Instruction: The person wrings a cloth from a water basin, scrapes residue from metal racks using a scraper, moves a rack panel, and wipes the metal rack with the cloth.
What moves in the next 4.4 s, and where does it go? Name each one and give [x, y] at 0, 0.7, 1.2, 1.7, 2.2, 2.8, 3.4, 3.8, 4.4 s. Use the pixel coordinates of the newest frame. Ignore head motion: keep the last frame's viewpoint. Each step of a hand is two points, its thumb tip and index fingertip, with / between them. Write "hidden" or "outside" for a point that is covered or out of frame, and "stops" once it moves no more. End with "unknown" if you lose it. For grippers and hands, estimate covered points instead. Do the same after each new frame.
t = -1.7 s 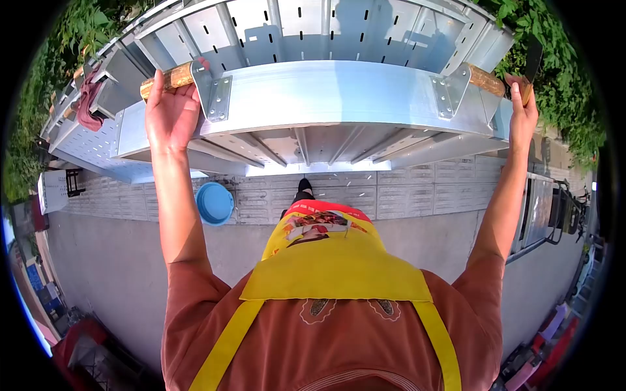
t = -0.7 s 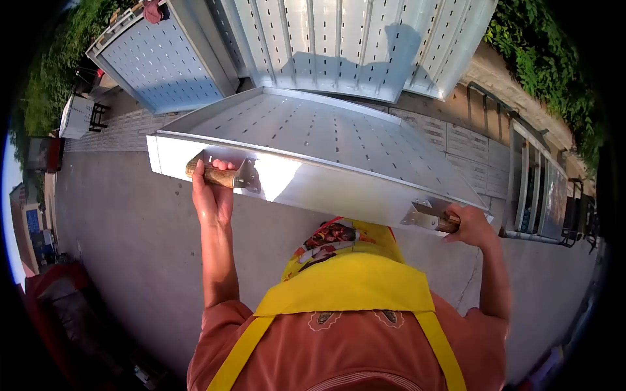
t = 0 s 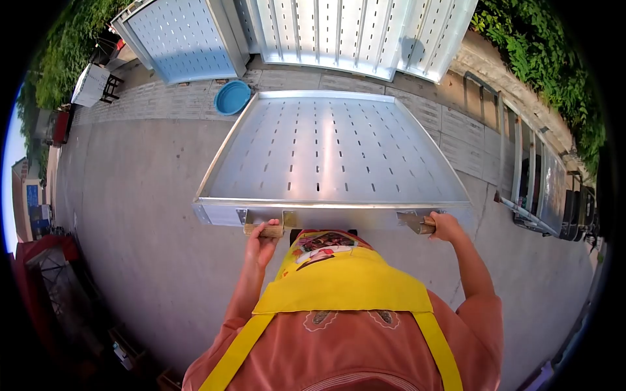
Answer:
perforated metal rack tray with wooden handles: [328, 156] [337, 182] [331, 181] [322, 95] [296, 53] [307, 10] [265, 46] [251, 86] [214, 147]
scraper with wooden handle: [417, 221] [402, 241] [416, 211] [431, 38] outside outside outside outside [208, 67]
left hand: [262, 224]/[268, 221] [258, 243]/[263, 243] [234, 214]/[241, 210] [244, 72]/[226, 45] [207, 37]/[204, 29] [157, 49]/[155, 42] [151, 134]/[146, 129] [141, 132]/[139, 126] [197, 108]/[192, 105]
right hand: [430, 239]/[434, 222] [415, 255]/[419, 241] [435, 227]/[435, 211] [449, 62]/[451, 43] [442, 16]/[442, 2] outside outside outside [198, 80]/[206, 93]

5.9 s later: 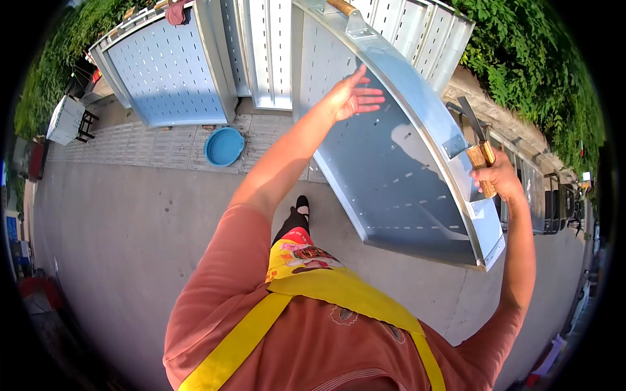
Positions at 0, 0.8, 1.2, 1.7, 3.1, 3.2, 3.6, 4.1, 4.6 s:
perforated metal rack tray with wooden handles: [391, 161] [361, 64] [340, 56] [330, 44] stops
scraper with wooden handle: [478, 134] [442, 14] [437, 30] [375, 72] outside outside outside stops
pink cloth: [176, 12] [176, 12] [176, 12] [176, 12] [193, 4] outside [262, 16] [264, 18] [336, 9]
left hand: [364, 68]/[370, 81] outside outside [335, 3]/[337, 9] [164, 5]/[166, 6] [171, 2]/[174, 3] [178, 2]/[173, 6] [259, 3]/[265, 8] outside
right hand: [474, 174]/[475, 159] [449, 20]/[449, 13] [424, 31]/[426, 32] [377, 72]/[368, 76] outside outside outside/[256, 4] [266, 1]/outside [323, 5]/outside

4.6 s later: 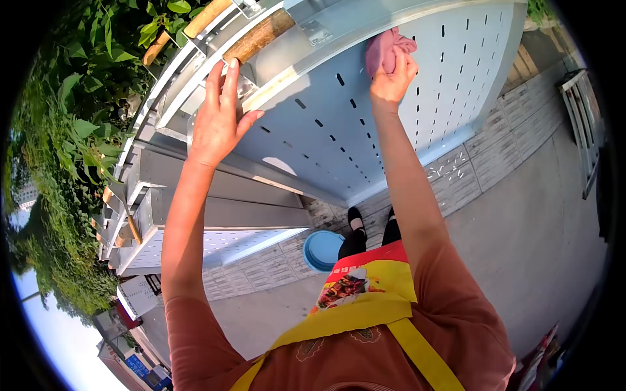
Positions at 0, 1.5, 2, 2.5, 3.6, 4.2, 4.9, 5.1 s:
pink cloth: [388, 50] [398, 66] [414, 46] [461, 31] [421, 116] [397, 138] [354, 115] [343, 131]
left hand: [256, 107]/[242, 64] [391, 28]/outside [387, 20]/outside [380, 18]/outside [390, 21]/outside [399, 25]/[401, 3] [391, 20]/outside [390, 20]/[388, 2]
right hand: [380, 72]/[389, 53] [409, 77]/[426, 68] [425, 62]/[436, 49] [469, 44]/[485, 39] [422, 116]/[432, 114] [394, 136]/[405, 132] [350, 129]/[363, 118] [343, 142]/[348, 132]

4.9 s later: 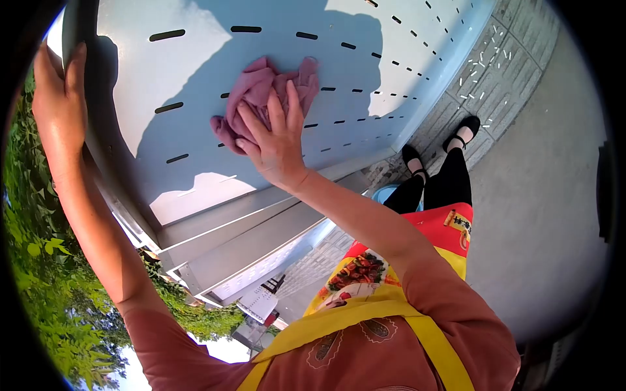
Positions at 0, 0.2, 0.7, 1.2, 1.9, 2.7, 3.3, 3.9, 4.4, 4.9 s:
pink cloth: [262, 100] [277, 121] [307, 111] [369, 96] [353, 124] [364, 115] [364, 115] [368, 113] [361, 97] [410, 73]
left hand: [79, 46]/[57, 42] [79, 47]/[60, 47] [66, 71]/[63, 58] [71, 61]/[56, 52] [73, 54]/[53, 51] [74, 51]/[50, 53] [73, 55]/[51, 58] [73, 57]/[50, 60] [69, 63]/[47, 64] [59, 76]/[40, 76]
right hand: [259, 133]/[258, 109] [279, 141]/[270, 130] [301, 130]/[305, 113] [366, 103]/[377, 92] [359, 126]/[368, 113] [368, 123]/[374, 110] [368, 122]/[373, 107] [370, 122]/[377, 107] [360, 114]/[369, 93] [402, 70]/[417, 65]

